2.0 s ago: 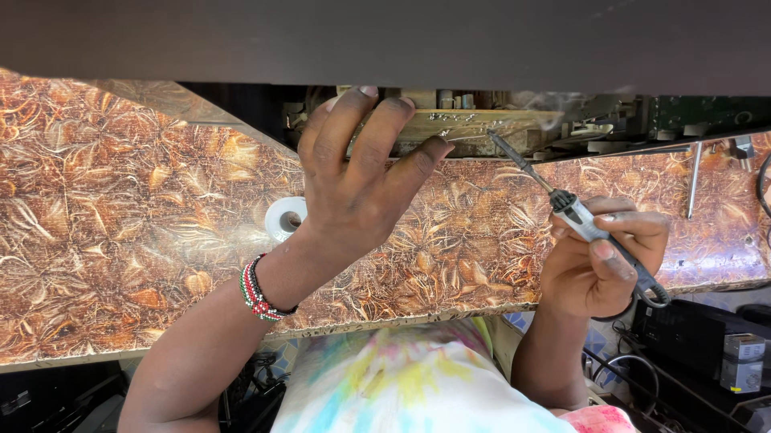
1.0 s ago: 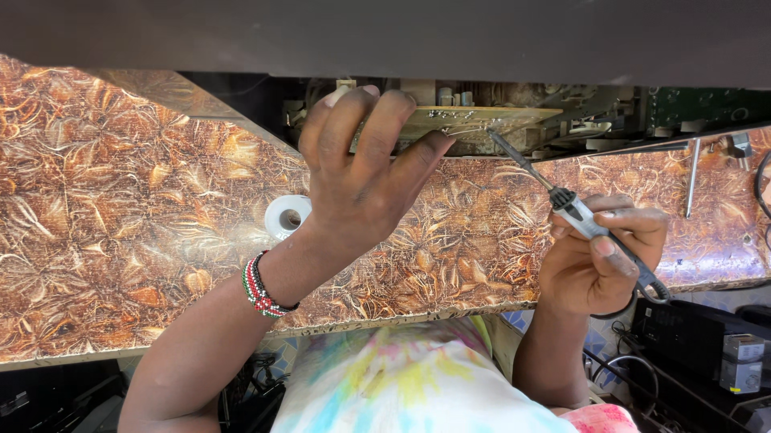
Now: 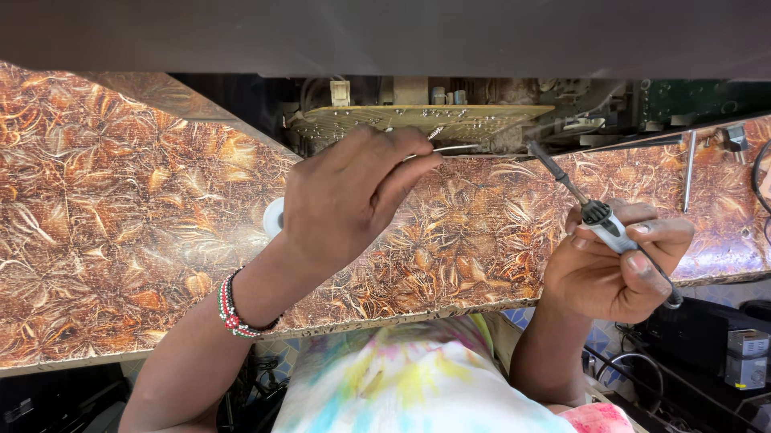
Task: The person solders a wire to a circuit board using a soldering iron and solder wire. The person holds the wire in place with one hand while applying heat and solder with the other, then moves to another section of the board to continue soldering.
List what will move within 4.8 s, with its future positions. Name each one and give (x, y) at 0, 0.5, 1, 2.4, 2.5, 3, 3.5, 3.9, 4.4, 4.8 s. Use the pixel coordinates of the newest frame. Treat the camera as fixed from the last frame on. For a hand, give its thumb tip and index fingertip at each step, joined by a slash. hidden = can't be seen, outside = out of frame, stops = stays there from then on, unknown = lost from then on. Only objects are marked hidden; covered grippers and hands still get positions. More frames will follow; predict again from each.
grey and black soldering iron: (606, 225) (601, 223) (602, 221) (609, 222) (601, 219) (580, 211) stops
thin silver solder wire: (451, 148) (396, 181) (400, 188) (452, 142) (450, 139) stops
left hand: (434, 166)/(422, 150) (407, 192)/(398, 162) (404, 194)/(404, 182) (431, 162)/(398, 177) (423, 153)/(403, 172) (415, 145)/(402, 167) (417, 150)/(398, 174) (417, 150)/(404, 172) (418, 151)/(398, 176) (414, 145)/(400, 172)
right hand: (634, 255)/(635, 243) (632, 255)/(632, 237) (630, 251)/(631, 235) (634, 254)/(642, 235) (628, 252)/(631, 233) (606, 236)/(612, 224) (601, 236)/(609, 227) (598, 236)/(607, 224) (603, 237)/(613, 225) (600, 238)/(606, 227)

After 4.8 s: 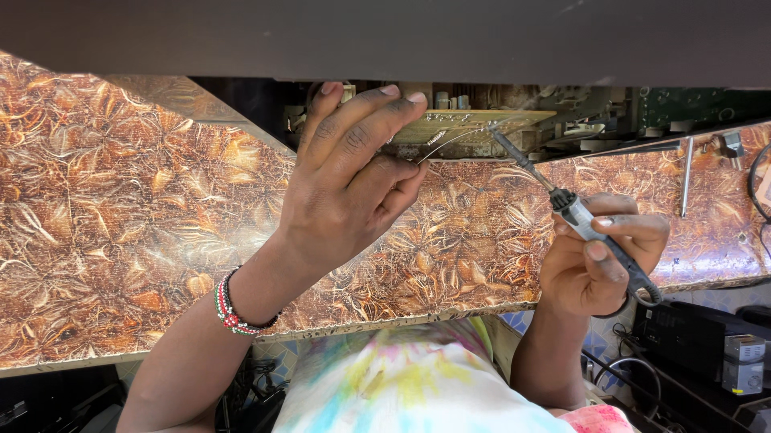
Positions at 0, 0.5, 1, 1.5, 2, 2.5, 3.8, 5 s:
grey and black soldering iron: (576, 214) (575, 214) (573, 217) (558, 223) (561, 222) (561, 223) (583, 226) (577, 225)
thin silver solder wire: (451, 141) (448, 144) (448, 143) (444, 142) (446, 142) (447, 143) (466, 145) (466, 146)
left hand: (418, 149)/(404, 176) (422, 159)/(398, 187) (423, 158)/(395, 185) (417, 151)/(397, 177) (422, 159)/(397, 184) (422, 159)/(397, 184) (446, 159)/(431, 176) (448, 160)/(425, 181)
right hand: (600, 242)/(606, 231) (598, 244)/(606, 234) (593, 245)/(603, 230) (578, 262)/(586, 244) (584, 258)/(594, 244) (580, 255)/(590, 241) (607, 258)/(611, 243) (602, 255)/(607, 246)

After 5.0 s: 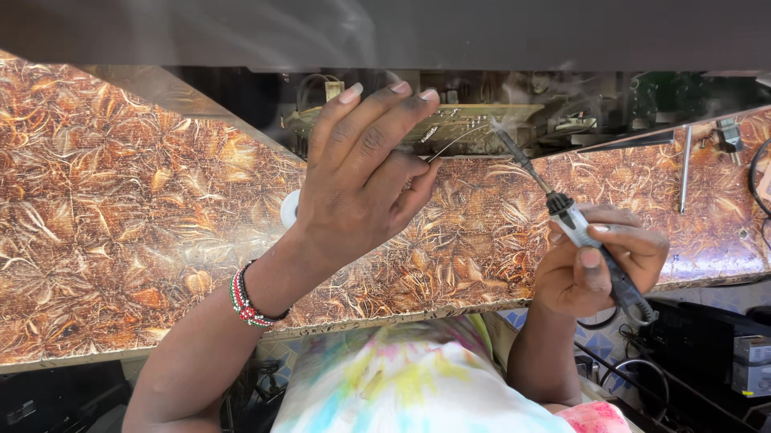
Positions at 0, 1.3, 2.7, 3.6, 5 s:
grey and black soldering iron: (570, 219) (586, 226) (574, 220) stops
thin silver solder wire: (455, 140) (469, 139) stops
left hand: (438, 154)/(416, 175) (448, 156)/(424, 174) (454, 147)/(426, 168) (457, 149)/(428, 163) (452, 146)/(422, 166)
right hand: (594, 248)/(600, 240) (608, 258)/(618, 243) (599, 251)/(602, 235) (603, 254)/(612, 240) (600, 250)/(608, 234)

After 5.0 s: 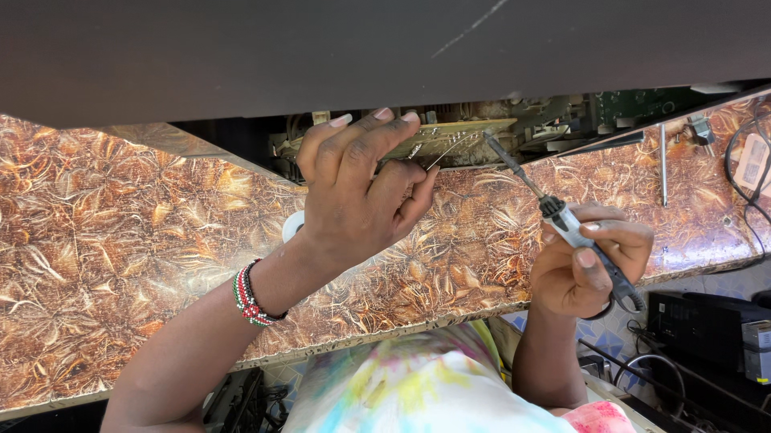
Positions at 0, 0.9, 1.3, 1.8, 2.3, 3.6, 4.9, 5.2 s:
grey and black soldering iron: (563, 221) (555, 223) (533, 234) (544, 232) (572, 227) (560, 230) (566, 232) (558, 230)
thin silver solder wire: (449, 149) (449, 148) (449, 147) (447, 150) (467, 145) stops
left hand: (434, 161)/(408, 182) (437, 156)/(413, 175) (439, 158)/(415, 169) (433, 160)/(407, 178) (452, 161)/(427, 164) (452, 154)/(425, 160) stops
right hand: (585, 247)/(592, 232) (574, 252)/(585, 239) (544, 273)/(554, 259) (560, 269)/(571, 253) (598, 254)/(604, 243) (574, 266)/(584, 250) (586, 265)/(589, 253) (573, 268)/(581, 253)

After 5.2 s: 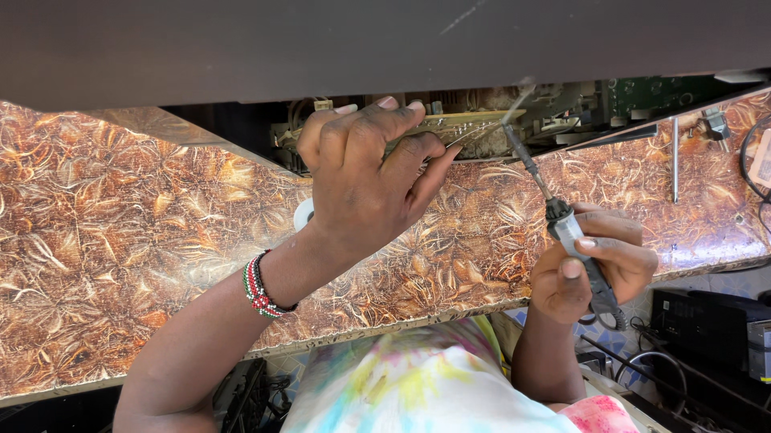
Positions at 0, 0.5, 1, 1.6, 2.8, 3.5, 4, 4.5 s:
grey and black soldering iron: (565, 225) (542, 233) (544, 238) (566, 228) (571, 229) (568, 226) (567, 226) (575, 233)
right hand: (579, 264)/(588, 249) (536, 272)/(547, 263) (544, 283)/(551, 273) (583, 263)/(592, 251) (593, 265)/(593, 250) (588, 263)/(592, 248) (585, 257)/(591, 250) (604, 265)/(605, 254)

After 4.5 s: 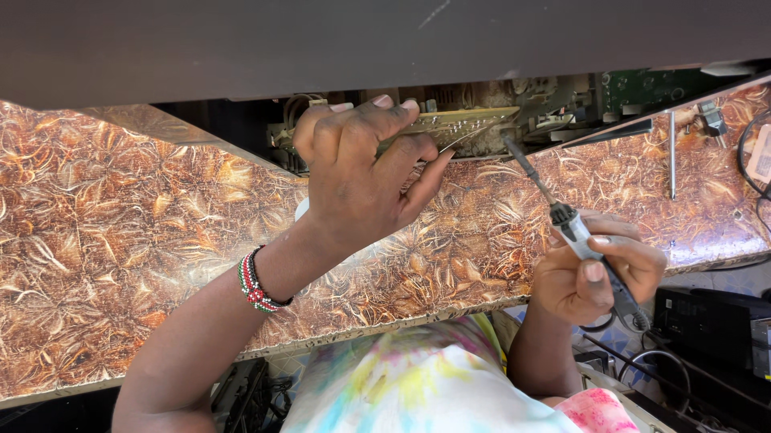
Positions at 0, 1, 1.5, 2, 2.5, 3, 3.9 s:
left hand: (449, 152)/(424, 155) (455, 146)/(430, 152) (457, 143)/(434, 142) (458, 140)/(435, 142) (457, 141)/(434, 140) (457, 147)/(431, 152) (460, 144)/(436, 149)
right hand: (600, 259)/(602, 248) (608, 249)/(604, 227) stops

